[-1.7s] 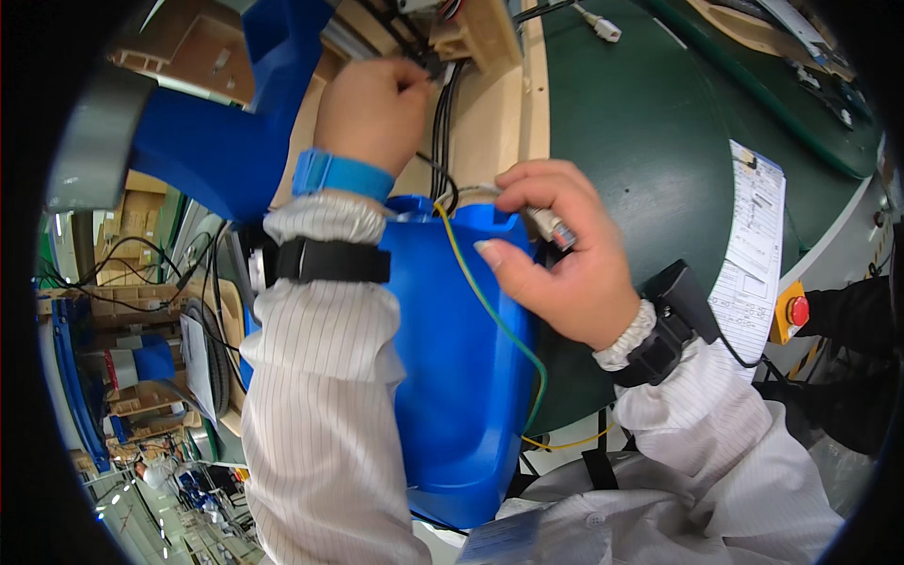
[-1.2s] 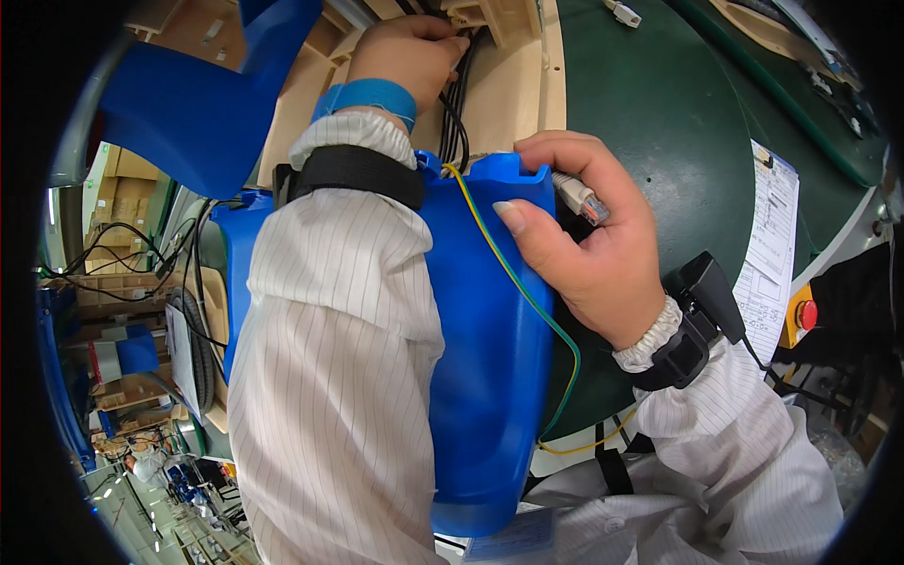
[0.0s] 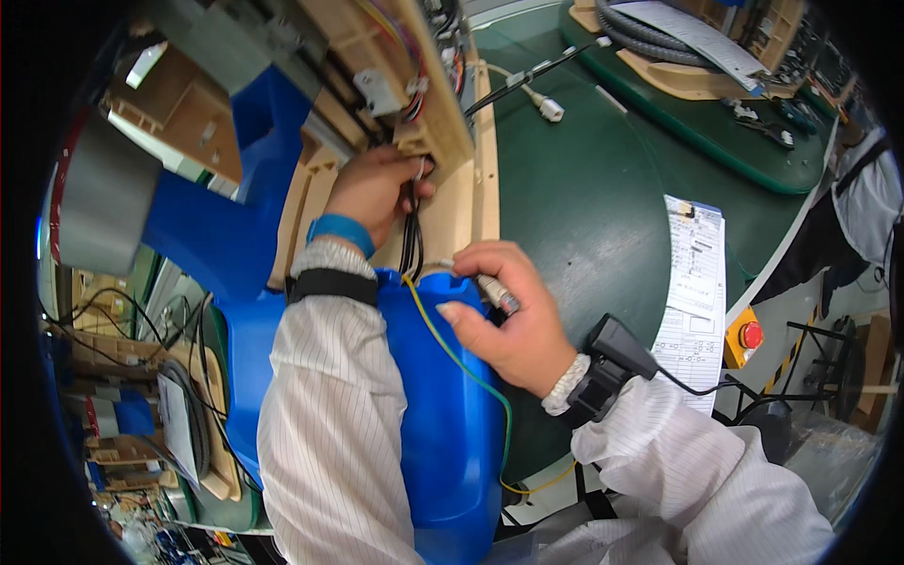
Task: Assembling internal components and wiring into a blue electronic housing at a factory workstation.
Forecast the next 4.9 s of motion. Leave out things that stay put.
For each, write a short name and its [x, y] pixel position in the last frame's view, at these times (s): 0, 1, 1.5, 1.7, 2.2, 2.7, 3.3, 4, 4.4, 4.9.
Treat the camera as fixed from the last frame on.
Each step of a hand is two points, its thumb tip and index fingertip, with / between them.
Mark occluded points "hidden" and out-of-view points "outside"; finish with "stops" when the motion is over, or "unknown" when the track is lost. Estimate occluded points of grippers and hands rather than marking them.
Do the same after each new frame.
black cable bundle with white connectors: [412, 226] [495, 94] [488, 98] [497, 101] [499, 99] [511, 102] [530, 141] [520, 172] [505, 190] [523, 177]
left hand: [419, 161]/[423, 160] [383, 203]/[371, 179] [381, 217]/[369, 191] [388, 207]/[380, 184] [388, 206]/[382, 191] [396, 202]/[386, 193] [399, 209]/[388, 198] [372, 218]/[371, 204] [364, 230]/[364, 213] [382, 214]/[383, 205]
right hand: [451, 312]/[464, 272] [429, 306]/[448, 266] [426, 296]/[452, 250] [430, 283]/[463, 233] [439, 292]/[465, 236] [447, 290]/[464, 238] [467, 106]/[455, 125] [444, 119]/[437, 139] [436, 131]/[430, 140] [447, 129]/[440, 139]

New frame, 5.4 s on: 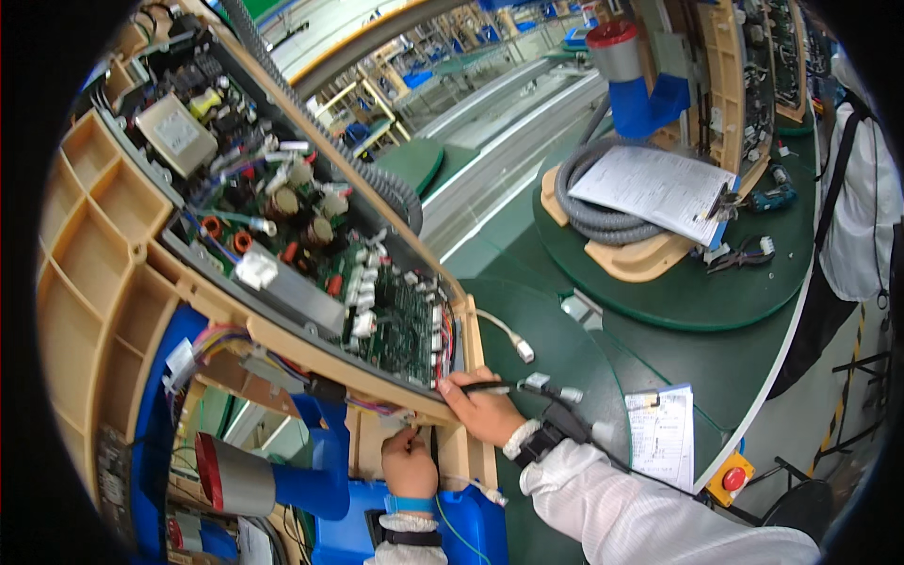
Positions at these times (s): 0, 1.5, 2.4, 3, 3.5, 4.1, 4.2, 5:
black cable bundle with white connectors: [516, 386] [522, 343] [525, 333] [523, 334] [517, 336] [528, 326] [539, 326] [521, 337]
left hand: [412, 440]/[409, 430] [429, 439]/[414, 423] [430, 435]/[427, 426] [427, 438]/[425, 426] [426, 443]/[424, 431] [426, 438]/[419, 427] [428, 433]/[417, 417] [433, 437]/[428, 431]
right hand: [444, 389]/[446, 390] [464, 391]/[448, 377] [466, 391]/[456, 371] [461, 388]/[455, 378] [464, 383]/[461, 375] [465, 374]/[461, 375] [468, 372]/[462, 369] [453, 360]/[457, 362]

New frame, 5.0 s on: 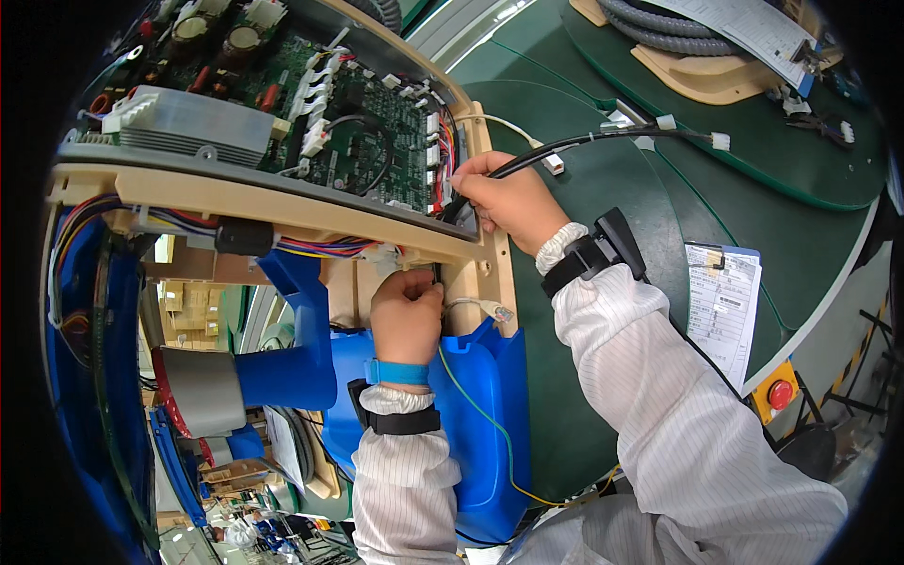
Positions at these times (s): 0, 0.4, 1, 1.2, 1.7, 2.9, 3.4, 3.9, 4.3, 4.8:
black cable bundle with white connectors: [547, 150] [547, 152] [573, 134] [572, 137] [554, 140] [554, 138] [543, 142] [553, 144] [557, 144] [568, 150]
beige network cable with clear plug: [496, 309] [500, 308] [447, 269] [444, 260] [428, 271] [419, 292] hidden hidden hidden hidden
left hand: [435, 285]/[429, 277] [483, 312]/[489, 292] [438, 280]/[437, 263] [434, 278]/[428, 264] [419, 283]/[412, 284] [408, 259]/[411, 260] [420, 263]/[422, 266] [429, 270]/[423, 263] [416, 265]/[419, 266] [410, 271]/[413, 255]
right hand: [454, 180]/[460, 183] [458, 181]/[462, 181] [452, 181]/[453, 176] [453, 179]/[453, 175] [452, 177]/[451, 179] [447, 185]/[464, 193] [458, 200]/[461, 196] [456, 203]/[464, 199] [458, 204]/[464, 202] [454, 211]/[459, 204]

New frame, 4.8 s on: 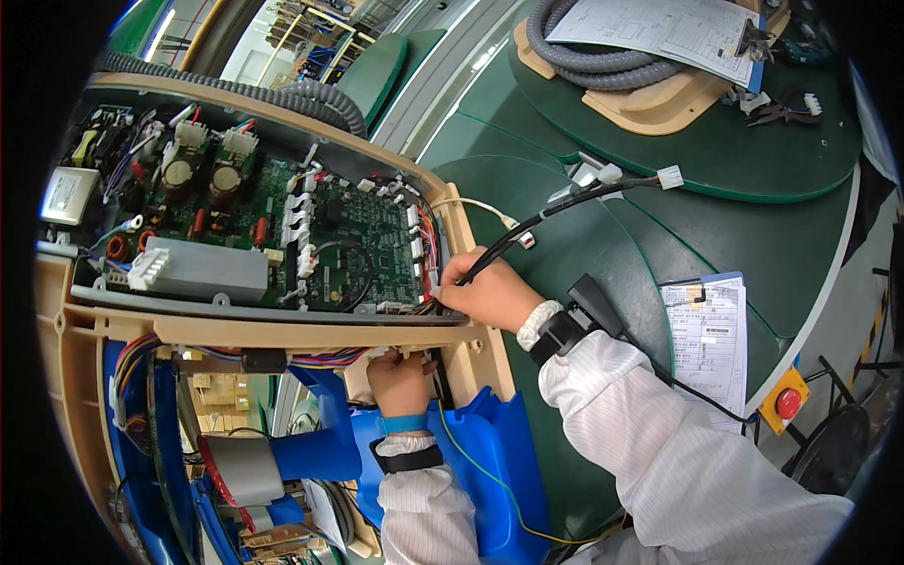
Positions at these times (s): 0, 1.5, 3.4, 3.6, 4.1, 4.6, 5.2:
black cable bundle with white connectors: [537, 218] [544, 270] [575, 247] [586, 281] [567, 358] [531, 386] [546, 388]
left hand: [416, 351]/[416, 336] [391, 348]/[397, 336] [385, 336]/[385, 319] [381, 340]/[385, 325] [382, 349]/[387, 340] [386, 387]/[378, 371] [393, 384]/[382, 368]
right hand: [442, 297]/[446, 288] [449, 300]/[441, 298] [434, 290]/[436, 289] [434, 297]/[441, 298] [446, 330]/[445, 323] [467, 361]/[442, 337] [477, 349]/[438, 335]

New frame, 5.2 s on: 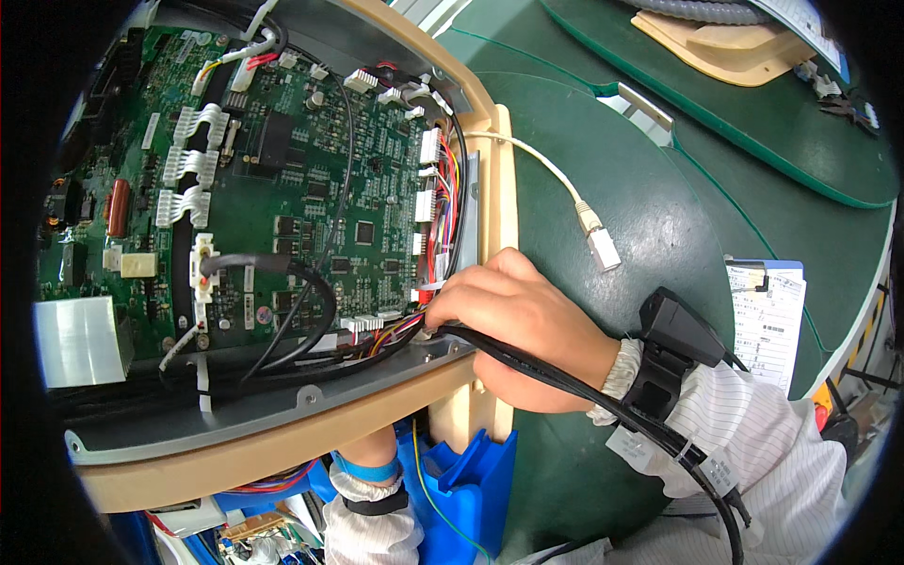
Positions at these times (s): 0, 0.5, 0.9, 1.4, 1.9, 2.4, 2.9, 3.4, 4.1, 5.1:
black cable bundle with white connectors: [600, 400] [602, 393] [607, 388] [617, 360] [628, 321] [647, 275] [660, 247] [655, 228] [637, 248] [652, 237]
beige network cable with clear plug: [422, 336] [422, 329] [420, 331] [434, 327] [442, 318] [443, 313] [449, 304] [450, 292] hidden [459, 286]
yellow-green ground wire: [442, 517] [442, 517] [442, 517] [442, 517] [442, 517] [442, 517] [442, 517] outside hidden [452, 425]
left hand: [372, 377]/[356, 356] [368, 372]/[357, 353] [366, 374]/[346, 352] [368, 368]/[362, 350] [372, 356]/[366, 342] [367, 332]/[362, 325] [384, 434]/[368, 399] [492, 563]/[511, 548] unknown
right hand: [498, 341]/[445, 323] [491, 331]/[445, 319] [497, 334]/[448, 321] [500, 334]/[459, 316] [467, 329]/[450, 310] [455, 309]/[458, 298] [458, 295]/[465, 285] [458, 285]/[458, 271] [483, 278]/[487, 267] [472, 281]/[476, 269]

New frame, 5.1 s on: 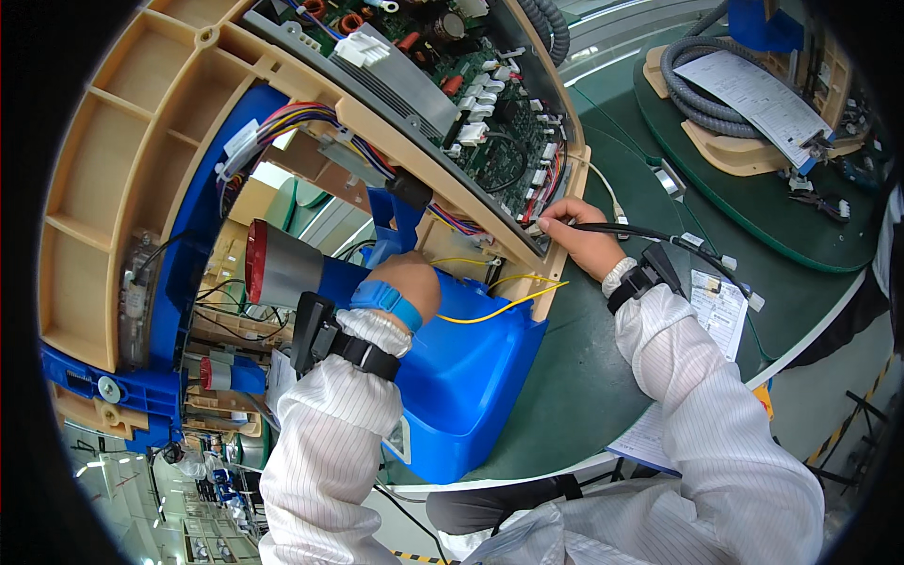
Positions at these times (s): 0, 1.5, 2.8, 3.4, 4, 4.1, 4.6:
black cable bundle with white connectors: [650, 234] [639, 251] [632, 267] [620, 271] [614, 292] [615, 290] [641, 256]
yellow-green ground wire: [494, 311] [500, 307] [497, 311] [475, 349] [480, 355] [483, 328] [503, 340]
left hand: [420, 282]/[414, 278] [458, 267]/[448, 264] [463, 272]/[450, 270] [445, 266]/[448, 258] [464, 269]/[470, 260] [464, 268]/[469, 259] [477, 268]/[470, 262]
right hand: [543, 224]/[546, 222] [545, 233]/[546, 229] [560, 254]/[545, 237] [555, 244]/[541, 240] [564, 259]/[534, 238] [566, 257]/[535, 238] [581, 243]/[541, 217]

